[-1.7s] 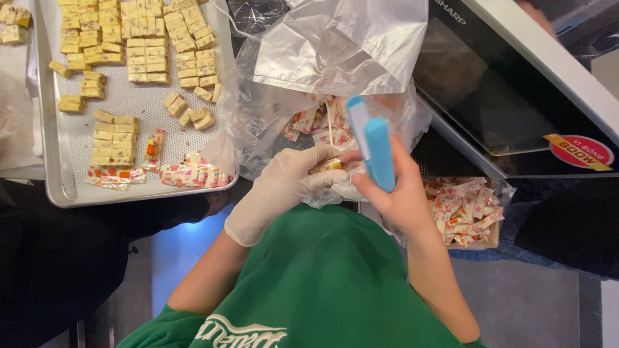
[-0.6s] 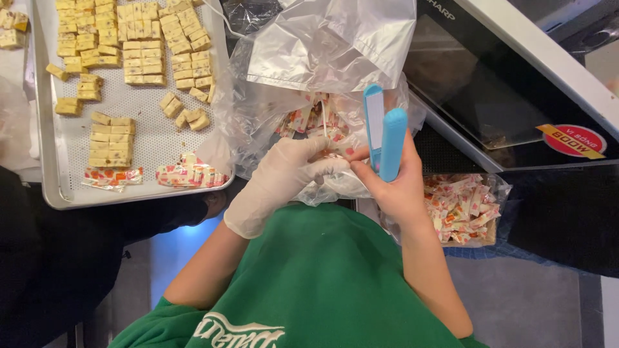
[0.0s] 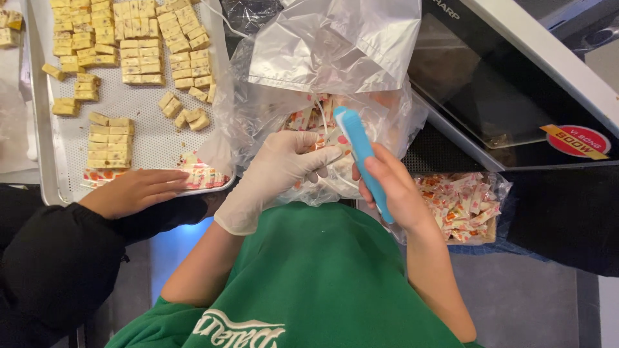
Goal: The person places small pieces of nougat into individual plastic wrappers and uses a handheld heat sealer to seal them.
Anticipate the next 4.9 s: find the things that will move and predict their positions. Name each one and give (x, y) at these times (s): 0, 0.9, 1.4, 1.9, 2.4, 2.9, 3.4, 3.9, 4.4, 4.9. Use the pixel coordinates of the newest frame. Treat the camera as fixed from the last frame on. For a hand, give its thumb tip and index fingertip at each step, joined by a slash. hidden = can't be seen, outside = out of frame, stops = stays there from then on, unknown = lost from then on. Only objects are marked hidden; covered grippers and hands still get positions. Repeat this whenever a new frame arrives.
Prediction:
blue handheld heat sealer: (365, 162) (362, 165) (461, 198) (490, 233) (499, 221) (427, 162) (441, 164) (406, 172) (436, 158) (429, 146)
nougat in patterned wrapper: (331, 145) (331, 149) (459, 165) (500, 223) hidden hidden hidden hidden hidden hidden
nougat in patterned wrapper: hidden hidden hidden hidden (299, 146) (349, 151) (358, 147) (348, 133) (352, 135) (366, 153)
left hand: (336, 155)/(330, 161) (340, 159)/(335, 161) (319, 155)/(330, 149) (318, 180)/(315, 167) (297, 158)/(289, 145) (352, 156)/(353, 140) (364, 162)/(333, 101) (366, 139)/(357, 109) (357, 137)/(354, 118) (368, 171)/(359, 136)
right hand: (371, 158)/(351, 152) (364, 161)/(350, 156) (478, 197)/(455, 181) (512, 233)/(486, 226) (521, 221)/(493, 217) (430, 177)/(409, 137) (404, 186)/(415, 146) (374, 191)/(403, 147) (391, 163)/(423, 134) (385, 153)/(413, 127)

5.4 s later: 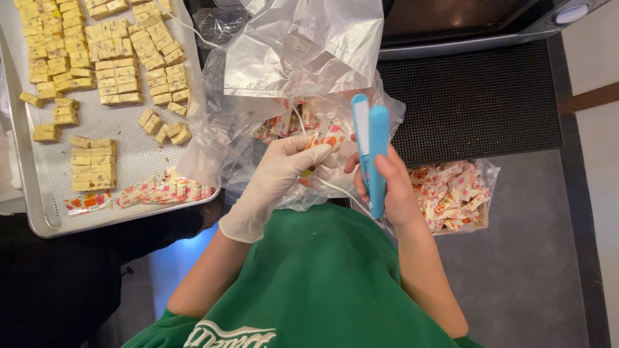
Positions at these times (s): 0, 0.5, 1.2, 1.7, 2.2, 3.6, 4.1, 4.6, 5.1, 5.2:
blue handheld heat sealer: (372, 155) (358, 160) (352, 165) (371, 167) (476, 212) (527, 193) (402, 156) (360, 162) (360, 162) (367, 159)
nougat in patterned wrapper: (322, 147) (321, 145) (319, 152) (338, 149) (479, 200) hidden hidden hidden hidden hidden
nougat in patterned wrapper: hidden hidden hidden hidden hidden (286, 146) (319, 130) (316, 126) (315, 132) (316, 131)
left hand: (332, 148)/(330, 152) (329, 155)/(321, 160) (333, 166)/(323, 164) (332, 146)/(324, 153) (268, 144)/(263, 113) (288, 152)/(288, 142) (327, 138)/(305, 101) (330, 129)/(292, 93) (331, 132)/(308, 107) (326, 133)/(306, 115)
right hand: (378, 156)/(355, 139) (360, 152)/(340, 154) (346, 158)/(334, 155) (372, 154)/(360, 152) (501, 213)/(482, 205) (555, 198)/(524, 181) (407, 167)/(382, 139) (363, 161)/(345, 144) (365, 158)/(346, 146) (374, 156)/(352, 142)

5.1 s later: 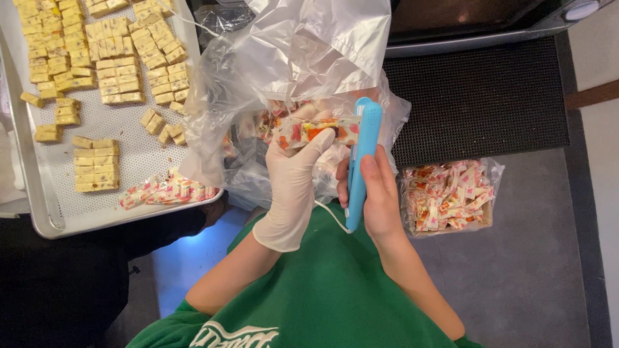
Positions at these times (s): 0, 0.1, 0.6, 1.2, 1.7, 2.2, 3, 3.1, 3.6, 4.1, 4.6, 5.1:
blue handheld heat sealer: (363, 162) (370, 159) (372, 158) (358, 168) (358, 173) (360, 173) (492, 209) (495, 212) (503, 214) (508, 215) (448, 158) (384, 132)
nougat in patterned wrapper: (317, 131) (317, 130) (313, 137) (320, 146) (325, 154) (327, 151) (496, 192) (500, 196) (512, 201) hidden hidden hidden
nougat in patterned wrapper: hidden hidden hidden hidden hidden hidden hidden hidden hidden (279, 143) (312, 148) (327, 146)
left hand: (334, 132)/(310, 106) (329, 133)/(308, 114) (323, 145)/(323, 132) (332, 155)/(331, 143) (338, 166)/(336, 159) (336, 165)/(337, 157) (305, 184)/(284, 184) (304, 186)/(283, 187) (311, 186)/(275, 201) (274, 145)/(281, 136) (314, 146)/(324, 137) (333, 150)/(335, 151)
right hand: (368, 158)/(349, 146) (378, 156)/(354, 142) (376, 156)/(356, 142) (360, 161)/(341, 154) (353, 164)/(340, 163) (358, 163)/(346, 160) (519, 211)/(495, 198) (521, 213)/(496, 202) (532, 219)/(506, 205) (534, 218)/(500, 208) (453, 160)/(426, 139) (344, 148)/(367, 113)

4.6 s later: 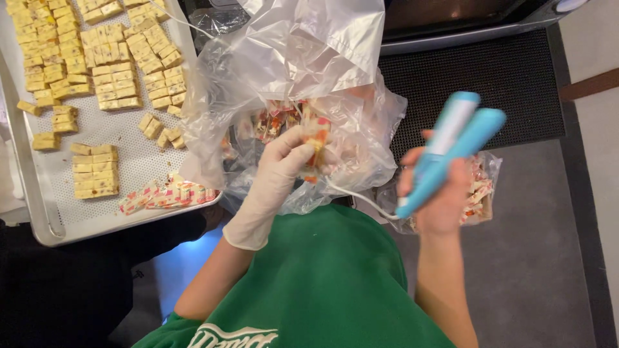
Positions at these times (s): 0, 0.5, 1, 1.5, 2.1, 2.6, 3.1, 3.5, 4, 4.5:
blue handheld heat sealer: (450, 153) (386, 129) (387, 130) (391, 131) (357, 150) (347, 158) (367, 160) (390, 164) (481, 198) (498, 194)
nougat in patterned wrapper: (315, 147) (330, 145) (327, 149) (329, 143) (309, 135) (310, 142) (332, 145) (351, 144) (486, 180) hidden
left hand: (317, 145)/(327, 136) (336, 149)/(338, 150) (323, 136)/(325, 144) (334, 147)/(326, 143) (309, 137)/(304, 141) (326, 151)/(317, 153) (318, 137)/(323, 129) (323, 145)/(331, 127) (269, 126)/(253, 104) (276, 136)/(270, 129)
right hand: (455, 154)/(426, 134) (346, 147)/(368, 111) (342, 147)/(365, 114) (343, 148)/(368, 114) (364, 146)/(341, 142) (345, 155)/(331, 147) (369, 152)/(353, 146) (393, 155)/(380, 153) (501, 193)/(480, 191) (524, 190)/(491, 192)

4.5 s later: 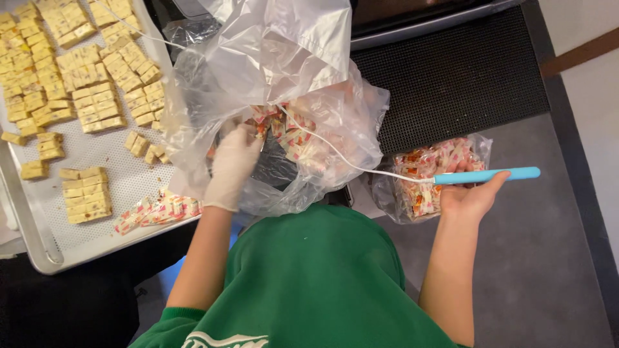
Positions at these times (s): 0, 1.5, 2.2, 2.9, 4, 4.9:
blue handheld heat sealer: (486, 176) (369, 136) (347, 147) (365, 135) (337, 153) (403, 160)
nougat in patterned wrapper: hidden (299, 144) (302, 152) (302, 147) (300, 138) (375, 124)
left hand: (261, 140)/(255, 135) (313, 155)/(307, 132) (316, 166)/(312, 140) (315, 153)/(309, 148) (310, 143)/(308, 141) (303, 139)/(297, 113)
right hand: (510, 170)/(479, 175) (377, 149)/(348, 116) (358, 153)/(328, 135) (367, 137)/(345, 119) (333, 142)/(325, 141) (409, 148)/(399, 151)

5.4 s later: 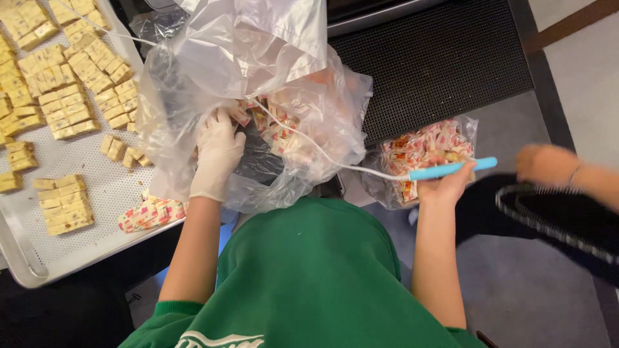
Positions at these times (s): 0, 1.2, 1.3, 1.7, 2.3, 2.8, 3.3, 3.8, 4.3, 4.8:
blue handheld heat sealer: (453, 169) (343, 137) (320, 132) (313, 107) (330, 99) (372, 107) (359, 115) (326, 122) (291, 137) (290, 138)
nougat in patterned wrapper: hidden (238, 149) (243, 136) (280, 108) (290, 112) (92, 177) (97, 195) (97, 195) (97, 195) hidden
nougat in patterned wrapper: hidden hidden hidden hidden hidden hidden hidden hidden (254, 155) (254, 133)
large clear plastic bag: (253, 108) (242, 106) (239, 104) (234, 102) (236, 100) (236, 100) (238, 105) (252, 106) (211, 103) (211, 103)
left hand: (240, 132)/(229, 119) (260, 149)/(242, 125) (259, 137)/(245, 115) (265, 134)/(239, 82) (303, 136)/(291, 105) (111, 184)/(95, 188) (221, 106)/(219, 83) (249, 139)/(231, 122) (264, 178)/(255, 151) (234, 129)/(222, 89)
right hand: (477, 161)/(448, 159) (350, 134)/(335, 126) (317, 132)/(310, 118) (277, 132)/(298, 102) (284, 140)/(309, 87) (332, 127)/(356, 91) (322, 136)/(341, 100) (294, 143)/(310, 106) (259, 163)/(276, 126) (248, 154)/(282, 123)

